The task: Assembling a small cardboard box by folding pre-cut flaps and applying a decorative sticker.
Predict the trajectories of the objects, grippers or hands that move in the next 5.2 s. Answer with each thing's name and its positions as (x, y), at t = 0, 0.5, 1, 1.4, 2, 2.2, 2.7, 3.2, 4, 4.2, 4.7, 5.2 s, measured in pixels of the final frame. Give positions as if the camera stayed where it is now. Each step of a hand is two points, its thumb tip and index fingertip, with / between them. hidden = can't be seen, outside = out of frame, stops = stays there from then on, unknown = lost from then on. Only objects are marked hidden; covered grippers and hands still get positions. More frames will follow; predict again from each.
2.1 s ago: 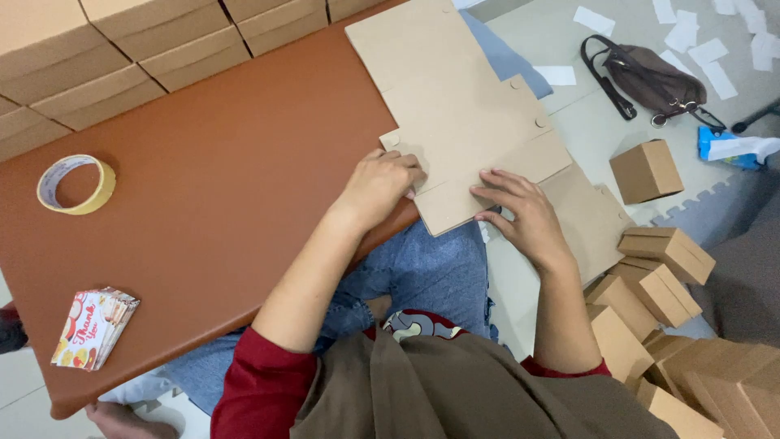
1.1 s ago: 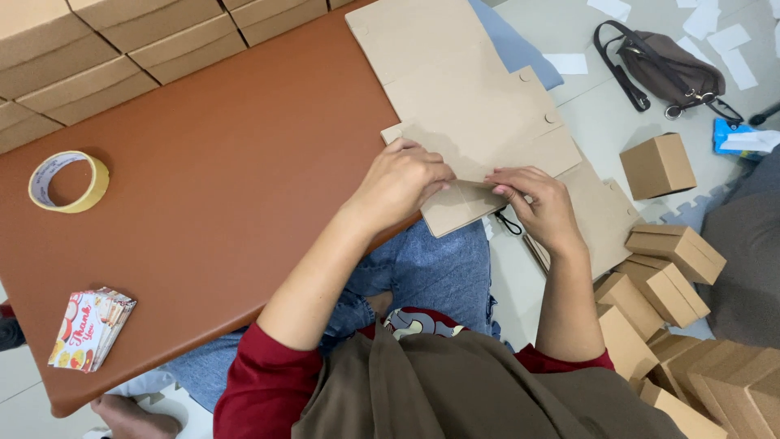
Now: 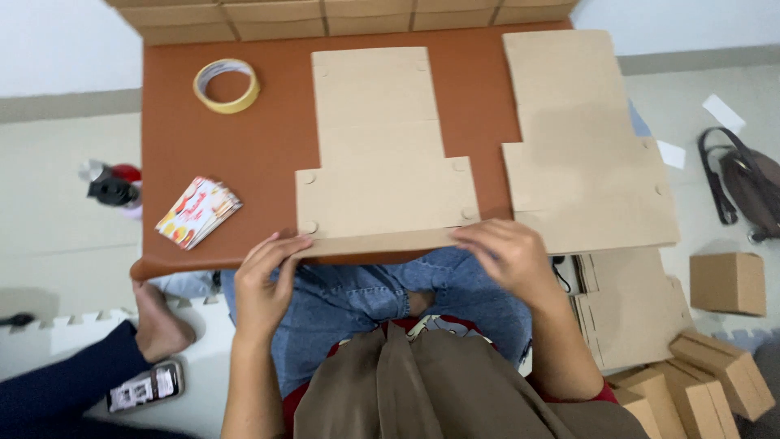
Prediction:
pre-cut brown cardboard box blank: (381, 156) (375, 147) (374, 142) (372, 142) (377, 171) (360, 172) (362, 173) (367, 174) (389, 184) (390, 185) (379, 181) (381, 182)
left hand: (301, 248)/(312, 244) (308, 224)/(314, 203) (288, 211)/(293, 181) (344, 249)/(321, 189) (295, 224)/(273, 187) (328, 218)/(277, 168) (377, 224)/(335, 176) (326, 177)/(282, 125) (378, 162)/(385, 134) (393, 188)/(388, 158) (406, 201)/(396, 162) (405, 202)/(407, 176)
right hand: (462, 242)/(451, 236) (447, 208)/(437, 186) (292, 275)/(297, 212) (404, 235)/(420, 179) (440, 263)/(423, 252) (416, 238)/(415, 217) (404, 228)/(412, 192) (399, 219)/(439, 158) (450, 214)/(464, 188) (458, 223)/(459, 192) (420, 206)/(426, 169) (405, 165)/(414, 131)

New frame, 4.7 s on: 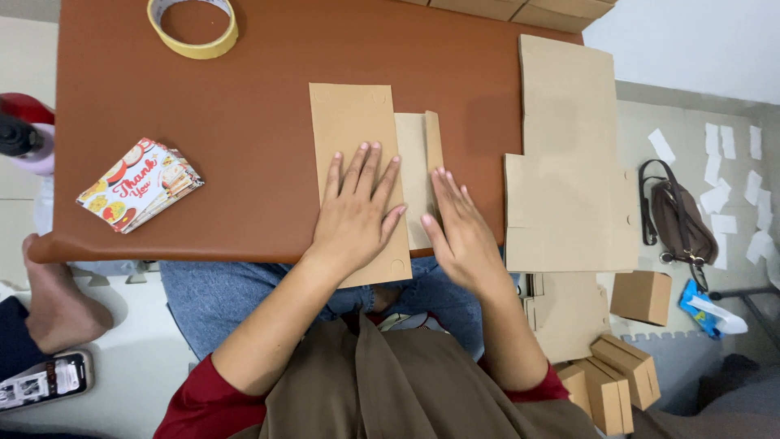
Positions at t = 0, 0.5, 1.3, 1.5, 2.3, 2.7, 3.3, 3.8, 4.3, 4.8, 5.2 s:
pre-cut brown cardboard box blank: (378, 180) (378, 181) (399, 172) (401, 182) (354, 175) (351, 182) (347, 176) (386, 120) (374, 103) (389, 126) (383, 136)
left hand: (406, 207)/(398, 162) (405, 209)/(408, 178) (341, 213)/(345, 191) (343, 213)/(342, 179) (348, 252)/(355, 188) (345, 236)/(355, 189) (356, 227)/(354, 184) (368, 253)/(370, 197) (369, 217)/(392, 180) (346, 210)/(364, 199) (349, 256)/(358, 255)
right hand: (423, 217)/(431, 176) (408, 167)/(420, 129) (491, 207)/(498, 198) (512, 196)/(526, 180) (388, 247)/(401, 198) (367, 122)/(380, 90) (402, 239)/(402, 215) (471, 112)/(475, 113) (444, 77)/(455, 53) (474, 206)/(469, 201) (462, 254)/(455, 252)

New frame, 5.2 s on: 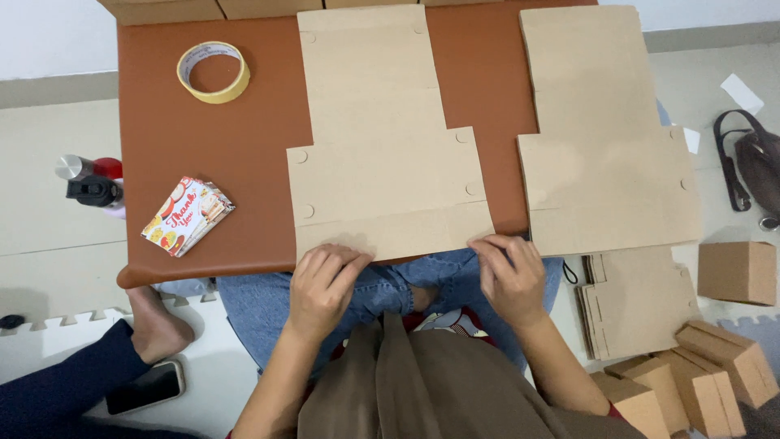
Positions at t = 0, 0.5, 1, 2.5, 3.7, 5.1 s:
left hand: (363, 258)/(371, 256) (420, 272)/(411, 226) (425, 260)/(423, 221) (424, 226)/(411, 223) (425, 228)/(409, 190) (436, 245)/(411, 193)
right hand: (480, 244)/(470, 243) (466, 254)/(465, 241) (429, 274)/(427, 243) (445, 154)/(481, 102) (415, 158)/(427, 102) (407, 115)/(399, 94)

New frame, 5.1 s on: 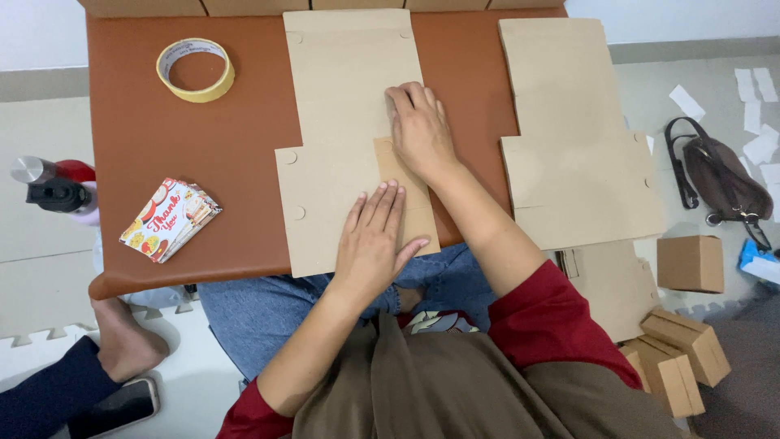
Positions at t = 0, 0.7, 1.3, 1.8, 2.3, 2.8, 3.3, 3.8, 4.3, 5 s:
pre-cut brown cardboard box blank: (360, 146) (364, 174) (361, 174) (357, 174) (359, 173) (358, 173) (360, 173) (370, 156) (377, 155) (381, 152)
left hand: (429, 243)/(403, 193) (421, 287)/(409, 225) (418, 286)/(407, 225) (418, 284)/(407, 223) (418, 284)/(406, 223) (415, 290)/(406, 222) (417, 287)/(407, 222) (430, 265)/(418, 204) (440, 258)/(421, 192) (380, 293)/(345, 261)
right hand: (396, 117)/(388, 97) (403, 139)/(414, 105) (397, 131)/(408, 78) (375, 126)/(376, 82) (403, 74)/(377, 38) (391, 57)/(402, 25) (368, 38)/(383, 25) (435, 134)/(438, 95) (424, 281)/(423, 219) (422, 262)/(421, 221)

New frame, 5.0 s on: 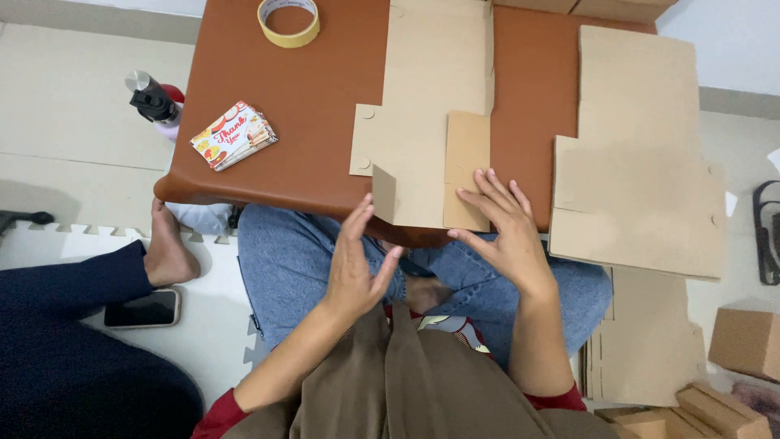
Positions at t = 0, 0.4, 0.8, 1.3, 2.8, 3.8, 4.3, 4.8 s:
pre-cut brown cardboard box blank: (433, 115) (432, 106) (436, 104) (444, 98) (449, 102) (452, 106) (450, 111) (448, 115)
left hand: (399, 249)/(375, 206) (434, 254)/(422, 202) (408, 190)/(407, 164) (409, 182)/(398, 139) (430, 136)/(423, 97) (435, 93)/(433, 51) (421, 51)/(421, 16) (410, 55)/outside
right hand: (448, 235)/(456, 194) (449, 234)/(458, 189) (439, 236)/(444, 187) (444, 231)/(436, 195) (413, 227)/(438, 167) (414, 228)/(439, 167) (457, 225)/(436, 176) (462, 226)/(438, 184)

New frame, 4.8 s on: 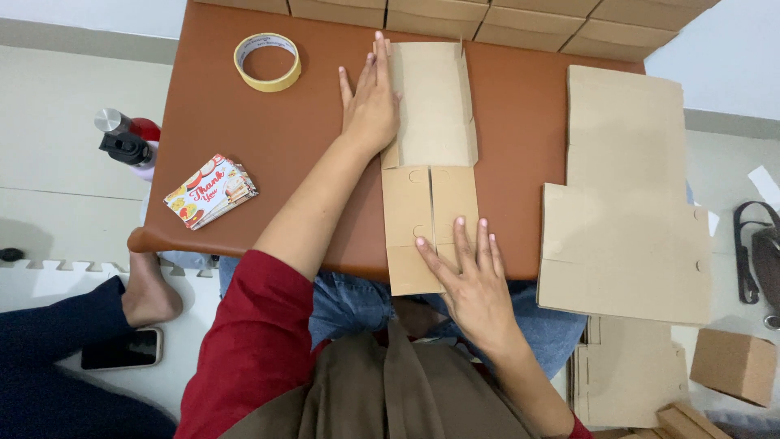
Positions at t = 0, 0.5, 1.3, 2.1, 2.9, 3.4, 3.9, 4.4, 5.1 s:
pre-cut brown cardboard box blank: (430, 166) (421, 172) (368, 168) (383, 172) (377, 172) stops
left hand: (391, 97)/(377, 37) (367, 71)/(373, 48) (337, 185)/(334, 162) (452, 253)/(449, 260) (447, 250)/(446, 257) (451, 250)/(445, 259) (446, 248)/(443, 260) (447, 248)/(444, 255) (450, 247)/(448, 251)
right hand: (445, 279)/(420, 241) (464, 282)/(421, 253) (525, 227)/(524, 197) (480, 246)/(484, 245) (464, 241)/(468, 242) (465, 243)/(469, 245) (462, 243)/(466, 245) (465, 239)/(464, 243) (460, 241)/(457, 249)

